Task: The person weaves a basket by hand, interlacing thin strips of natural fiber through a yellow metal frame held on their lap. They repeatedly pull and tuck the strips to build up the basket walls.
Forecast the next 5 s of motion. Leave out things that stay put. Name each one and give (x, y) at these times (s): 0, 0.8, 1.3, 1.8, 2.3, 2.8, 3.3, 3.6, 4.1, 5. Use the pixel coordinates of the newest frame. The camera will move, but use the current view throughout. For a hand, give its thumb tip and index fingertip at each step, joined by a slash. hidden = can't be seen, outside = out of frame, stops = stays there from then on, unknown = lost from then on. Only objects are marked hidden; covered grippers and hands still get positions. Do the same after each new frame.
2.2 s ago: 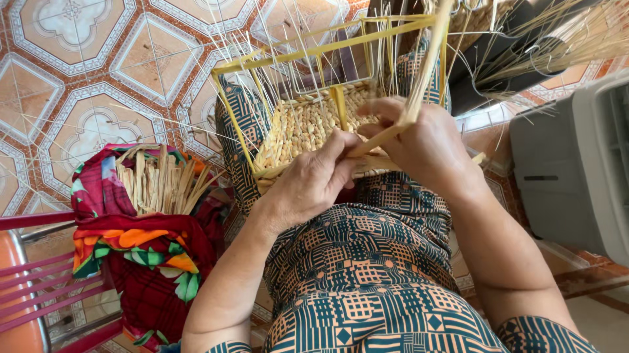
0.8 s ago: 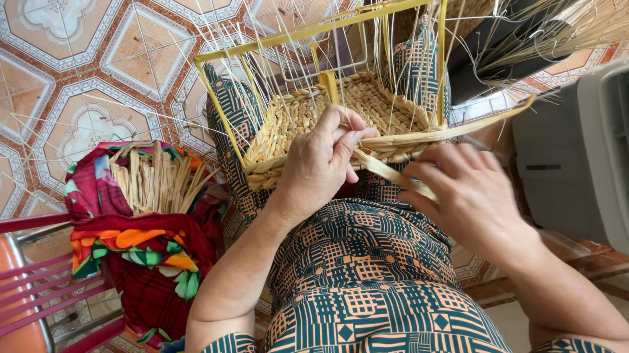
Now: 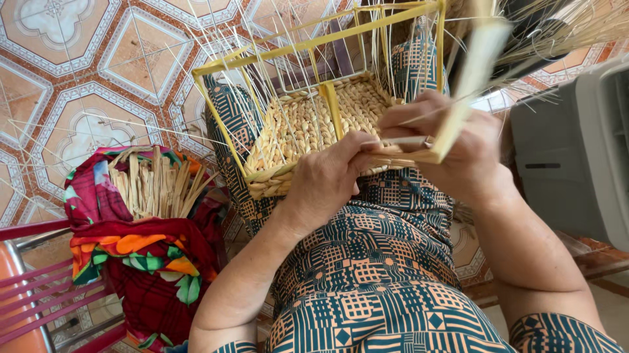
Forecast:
woven basket with yellow metal frame: (322, 106) (314, 93) (304, 77) (305, 71) (302, 69) (294, 42) (275, 26) (274, 39) (254, 31) (244, 17)
dried fiber strip: hidden (413, 168) (404, 164) (463, 89) (518, 54) (485, 104) (489, 64) (455, 85) outside (474, 115)
dried fiber strip: (452, 123) (434, 133) (433, 111) (446, 128) (460, 146) (423, 119) (421, 114) (422, 112) (423, 107) (420, 74)
left hand: (376, 156)/(373, 145) (376, 132)/(381, 131) (365, 142)/(353, 93) (379, 118)/(374, 112) (389, 105)/(379, 104) (403, 81)/(411, 76) (362, 95)/(357, 56) (403, 103)/(400, 79) (373, 88)/(374, 78) (374, 48)/(380, 45)
right hand: (391, 134)/(407, 135) (442, 141)/(447, 125) (411, 188)/(419, 165) (414, 111)/(409, 74) (404, 126)/(404, 108) (462, 132)/(449, 90) (460, 132)/(469, 99) (498, 109)/(506, 77) (451, 11)/outside (446, 80)/(444, 64)

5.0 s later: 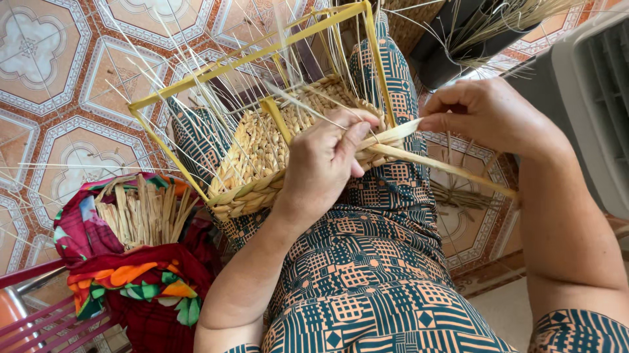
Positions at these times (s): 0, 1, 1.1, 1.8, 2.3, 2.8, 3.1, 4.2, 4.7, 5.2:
woven basket with yellow metal frame: (273, 118) (260, 114) (259, 111) (260, 100) (252, 103) (224, 108) (164, 81) (265, 88) (256, 92) (261, 95)
dried fiber strip: (442, 167) (392, 144) (402, 139) (433, 136) (414, 107) (390, 54) (230, 49) (277, 144) (253, 95) (214, 71)
dried fiber strip: (403, 130) (367, 54) (363, 57) (520, 86) (454, 81) (386, 76) (296, 47) (235, 209) (234, 213) (231, 244)
left hand: (366, 127)/(370, 121) (389, 146)/(374, 139) (380, 134)/(369, 130) (359, 120)/(352, 103) (376, 116)/(375, 95) (363, 90)/(354, 85) (173, 94)/(139, 103) (167, 174)/(161, 168) (164, 181)/(155, 174) (172, 169)/(168, 164)
right hand: (424, 127)/(422, 112) (381, 104)/(374, 92) (394, 96)/(386, 81) (492, 91)/(497, 74) (450, 102)/(449, 86) (425, 98)/(422, 90) (420, 112)/(416, 93) unknown

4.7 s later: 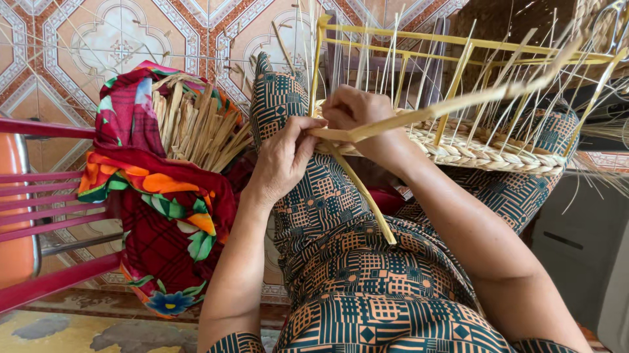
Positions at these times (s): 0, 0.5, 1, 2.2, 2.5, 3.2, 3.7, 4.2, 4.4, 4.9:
woven basket with yellow metal frame: (447, 108) (447, 111) (439, 113) (434, 116) (429, 115) (426, 115) (425, 115) (420, 115) (421, 116) (416, 114)
dried fiber strip: (442, 108) (416, 68) (383, 163) (368, 197) (362, 205) (368, 196) (380, 156) (396, 164) (423, 147) (411, 169)
dried fiber strip: (364, 191) (340, 213) (343, 195) (322, 104) (328, 98) (369, 154) (358, 158) (346, 161) (342, 163) (356, 175)
left hand: (313, 134)/(311, 125) (319, 125)/(317, 118) (316, 119)/(322, 124) (319, 131)/(316, 125) (318, 133)/(318, 126) (307, 123)/(304, 120) (331, 150)/(331, 142) (321, 139)/(321, 136) (335, 136)/(334, 134) (324, 128)/(324, 123)
right hand: (327, 115)/(331, 117) (342, 146)/(335, 146) (408, 180)/(419, 172) (350, 149)/(348, 137) (317, 158)/(317, 141) (379, 159)/(385, 155) (388, 162)/(390, 151) (354, 132)/(353, 130) (354, 165)/(351, 152) (391, 172)/(399, 161)

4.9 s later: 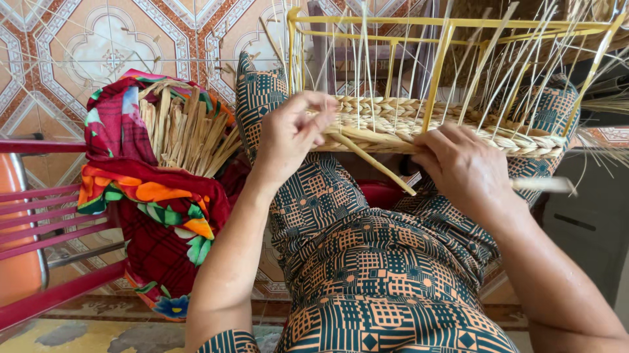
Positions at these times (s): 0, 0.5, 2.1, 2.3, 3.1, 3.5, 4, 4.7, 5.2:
woven basket with yellow metal frame: (434, 90) (439, 89) (388, 102) (387, 104) (362, 110) (362, 110) (362, 110) (357, 116) (364, 115)
dried fiber strip: (432, 152) (418, 162) (362, 188) (358, 186) (340, 186) stops
dried fiber strip: (374, 163) (370, 119) hidden hidden hidden hidden hidden hidden hidden
long dried fiber strip: hidden hidden hidden hidden hidden hidden (267, 174) (439, 169) (387, 180)
left hand: (334, 114)/(334, 109) (353, 129)/(352, 123) (303, 120)/(303, 111) (301, 120)/(303, 111) (157, 112)/(157, 106) (175, 109)/(167, 100) (330, 163)/(331, 156) (311, 159)/(313, 151) (306, 140)/(303, 137)
right hand: (411, 156)/(419, 144) (392, 131)/(382, 112) unknown

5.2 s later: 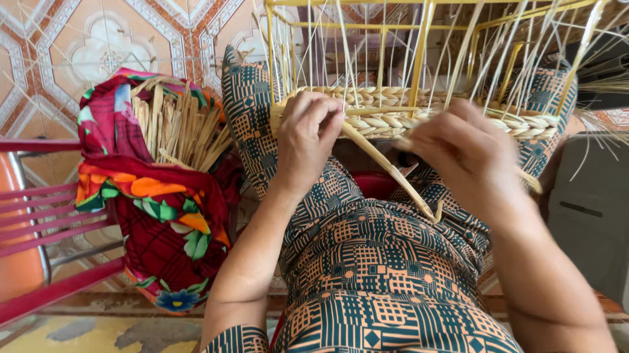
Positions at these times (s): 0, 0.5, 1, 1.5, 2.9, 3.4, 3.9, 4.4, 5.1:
woven basket with yellow metal frame: (423, 74) (415, 76) (415, 74) (422, 73) (417, 70) (413, 75) stops
dried fiber strip: (395, 173) (375, 187) (372, 147) (441, 121) hidden hidden hidden hidden hidden
long dried fiber strip: (467, 157) (479, 136) (471, 136) (499, 185) (499, 82) (501, 196) (492, 142) (491, 124) (503, 206)
left hand: (340, 114)/(337, 109) (330, 134)/(327, 129) (345, 117)/(339, 107) (339, 115)/(340, 111) (366, 108)/(361, 99) (373, 110)/(371, 110) (373, 109)/(376, 104) (371, 109)/(373, 97) (381, 108)/(377, 105)
right hand: (418, 146)/(422, 133) (344, 123)/(352, 109) (372, 158)/(375, 150) (359, 115)/(366, 92) (394, 126)/(389, 112) (393, 143)/(393, 137) (389, 126)/(398, 119) (405, 140)/(403, 133) (384, 123)/(386, 115)

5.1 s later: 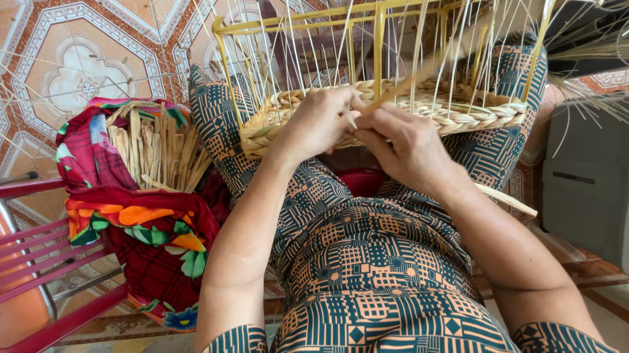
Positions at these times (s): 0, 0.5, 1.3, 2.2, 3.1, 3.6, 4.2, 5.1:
woven basket with yellow metal frame: (381, 78) (379, 79) (375, 77) (376, 82) (369, 92) (370, 90) (367, 87) (358, 96)
long dried fiber strip: (486, 190) (411, 162) (433, 62) (375, 42) (371, 82) (386, 85) (482, 143) (487, 169)
left hand: (361, 111)/(357, 108) (351, 104)/(352, 102) (373, 119)/(365, 123) (362, 108)/(366, 103) (239, 137)/(230, 121) (244, 134)/(246, 118) (245, 136)/(240, 121) (380, 116)/(375, 113)
right hand: (364, 127)/(365, 120) (409, 126)/(427, 121) (406, 104)/(408, 93) (412, 70)/(409, 63) (421, 130)/(411, 124) (453, 139)/(440, 135) (525, 152)/(530, 139) (431, 117)/(413, 113)

